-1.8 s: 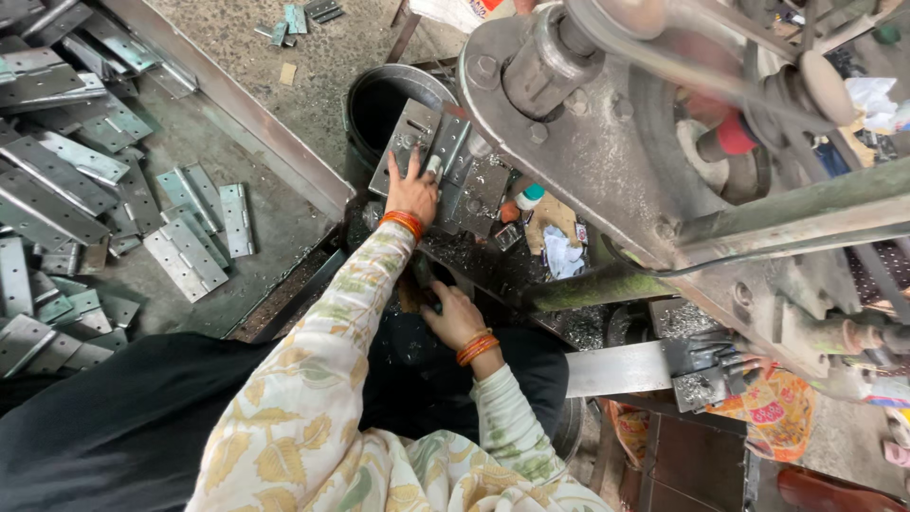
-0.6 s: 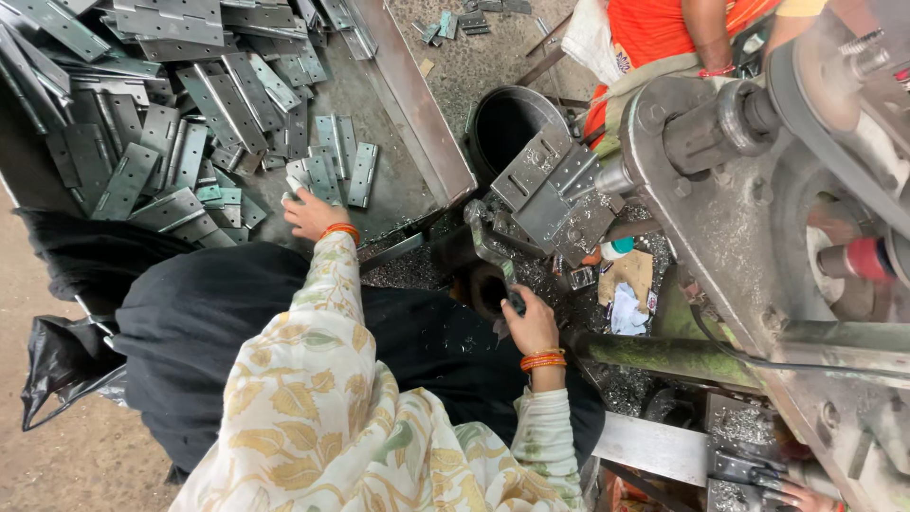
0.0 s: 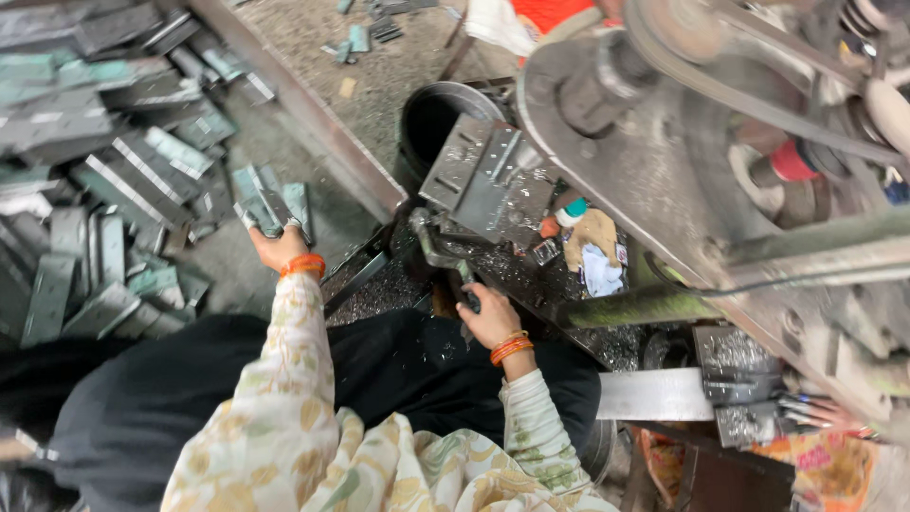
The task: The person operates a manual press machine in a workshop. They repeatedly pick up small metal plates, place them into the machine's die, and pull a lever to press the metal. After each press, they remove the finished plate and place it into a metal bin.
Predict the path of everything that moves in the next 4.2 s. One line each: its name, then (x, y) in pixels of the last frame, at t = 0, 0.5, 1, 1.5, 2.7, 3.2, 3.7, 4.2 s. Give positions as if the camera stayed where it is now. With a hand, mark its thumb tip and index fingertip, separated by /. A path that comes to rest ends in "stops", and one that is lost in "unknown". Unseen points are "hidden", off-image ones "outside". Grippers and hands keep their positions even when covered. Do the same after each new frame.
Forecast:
steel hinge plate: (263, 201) (499, 176) (496, 176) (497, 170) (501, 161) (505, 161) (489, 196) (469, 227)
metal press lever with black grip: (456, 265) (467, 278) (458, 296) (462, 281) (461, 289) (457, 295) (462, 279) (470, 276)
left hand: (292, 220)/(250, 213) (468, 250)/(478, 222) (464, 234)/(490, 212) (471, 215)/(471, 201) (484, 201)/(489, 180) (485, 192)/(486, 179) (464, 235)/(463, 212) (453, 237)/(457, 219)
right hand: (459, 306)/(465, 287) (462, 301)/(469, 284) (452, 332)/(459, 308) (459, 321)/(467, 298) (460, 326)/(470, 302) (447, 343)/(452, 324) (458, 313)/(466, 288) (476, 287)/(492, 261)

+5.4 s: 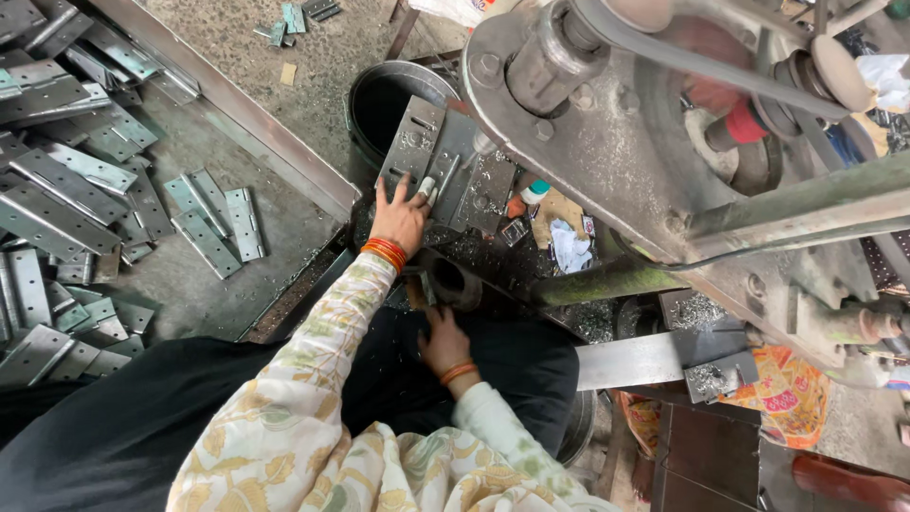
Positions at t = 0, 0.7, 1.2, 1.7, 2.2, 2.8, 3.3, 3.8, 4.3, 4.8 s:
steel hinge plate: (445, 181) (453, 167) (453, 150) (454, 142) hidden hidden hidden hidden hidden hidden
steel hinge plate: (245, 223) (245, 223) (245, 223) (245, 223) (245, 223) (240, 208) (269, 180) (441, 184) (446, 175) (445, 164)
metal press lever with black grip: (425, 292) (427, 293) (422, 291) (424, 285) (419, 269) (408, 264) (415, 267) (425, 277) (420, 291) (425, 279)
left hand: (425, 221)/(426, 201) (428, 204)/(434, 183) (439, 191)/(438, 179) (443, 179)/(439, 165) (352, 202)/(341, 176) (248, 249)/(237, 219) (280, 209)/(257, 192) (423, 238)/(433, 208) (425, 223)/(438, 200) (429, 204)/(428, 190)
right hand: (419, 332)/(425, 306) (418, 337)/(424, 313) (416, 340)/(420, 316) (419, 327)/(424, 304) (425, 316)/(431, 289) (418, 313)/(422, 292) (418, 316)/(423, 292) (422, 317)/(429, 288) (417, 336)/(422, 310) (423, 320)/(430, 295)

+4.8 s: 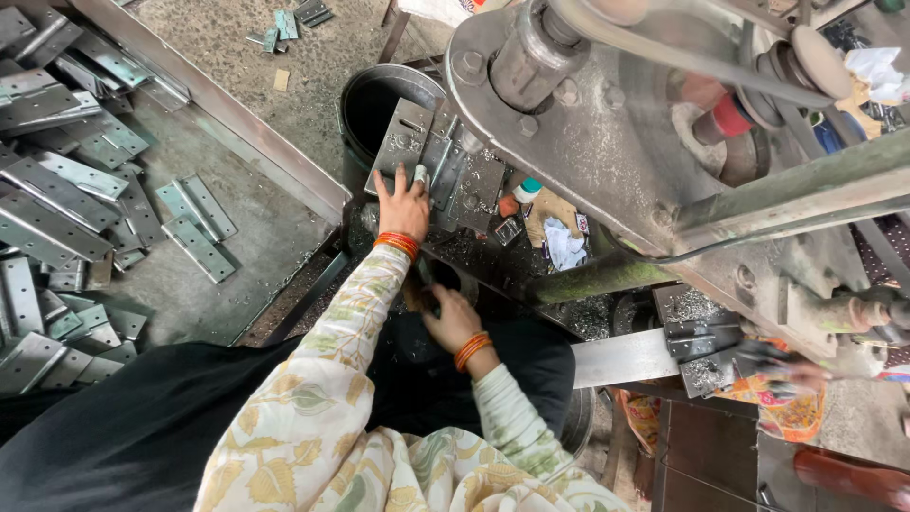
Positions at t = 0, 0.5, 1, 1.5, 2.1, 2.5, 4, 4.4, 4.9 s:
steel hinge plate: (441, 161) (445, 153) (446, 151) (457, 143) (432, 196) (415, 214) (435, 176) (442, 155) (438, 158)
left hand: (425, 201)/(424, 188) (428, 193)/(429, 174) (429, 191)/(433, 172) (436, 174)/(435, 159) (409, 238)/(409, 213) (402, 234)/(405, 217) (420, 213)/(417, 194) (424, 197)/(426, 180) (419, 202)/(420, 183)
right hand: (422, 316)/(428, 292) (424, 314)/(431, 288) (419, 320)/(424, 300) (415, 329)/(417, 311) (419, 307)/(424, 284) (422, 290)/(436, 261) (418, 323)/(423, 297) (414, 317)/(423, 293) (413, 324)/(417, 300)

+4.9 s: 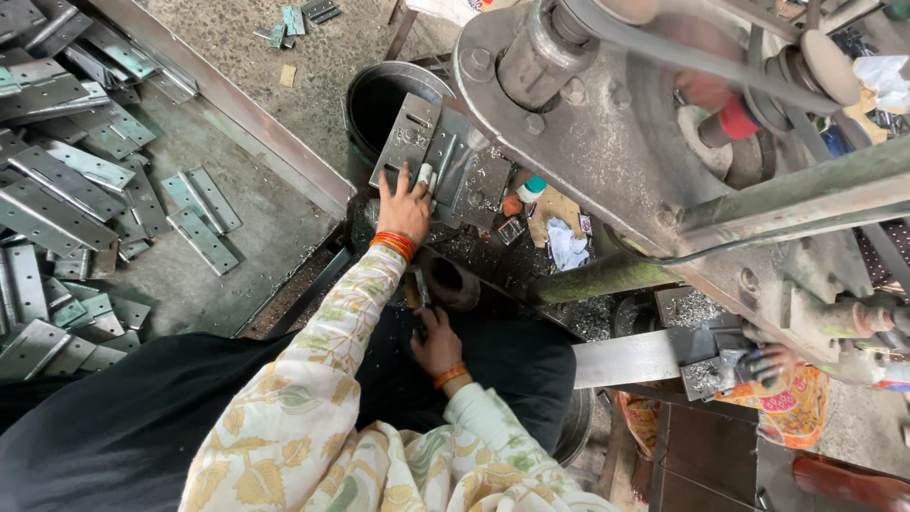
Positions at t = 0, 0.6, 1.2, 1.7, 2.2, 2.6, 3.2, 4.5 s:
steel hinge plate: (445, 165) (446, 158) (447, 154) (451, 153) (453, 149) (450, 147) (457, 142) hidden
steel hinge plate: (203, 242) (203, 242) (203, 242) (203, 242) (203, 242) (203, 242) (203, 242) (184, 240)
metal press lever with black grip: (419, 289) (413, 289) (420, 277) (423, 276) (422, 285) (422, 279) (420, 285) (408, 261)
left hand: (425, 208)/(426, 188) (431, 205)/(433, 185) (429, 209)/(430, 191) (429, 208)/(429, 193) (433, 202)/(436, 180) (433, 194)/(435, 173) (430, 194)/(431, 174) (198, 263)/(142, 256)
right hand: (414, 329)/(419, 305) (416, 328)/(424, 302) (421, 321)/(430, 297) (424, 312)/(432, 289) (416, 334)/(422, 314) (425, 318)/(433, 295) (417, 327)/(422, 306) (417, 313)/(421, 291)

